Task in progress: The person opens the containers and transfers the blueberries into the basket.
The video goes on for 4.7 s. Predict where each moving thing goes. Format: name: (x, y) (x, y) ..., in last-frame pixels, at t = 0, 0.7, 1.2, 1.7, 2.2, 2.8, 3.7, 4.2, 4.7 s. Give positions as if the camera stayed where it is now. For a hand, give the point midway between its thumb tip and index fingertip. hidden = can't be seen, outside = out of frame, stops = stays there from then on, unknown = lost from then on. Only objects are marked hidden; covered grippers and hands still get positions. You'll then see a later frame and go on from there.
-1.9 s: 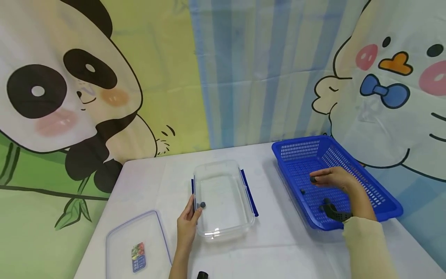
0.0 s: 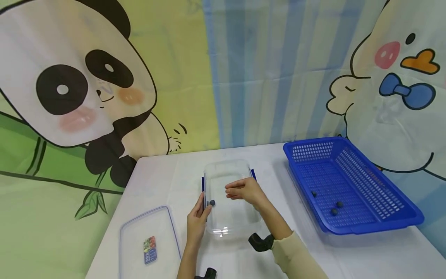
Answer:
blueberry: (213, 202) (213, 202) (213, 202) (212, 203) (211, 202) (230, 178) (321, 180) (322, 191) (322, 194)
right hand: (226, 189) (210, 193) (214, 198) (211, 204) (210, 202) (231, 176) (321, 180) (321, 190) (322, 192)

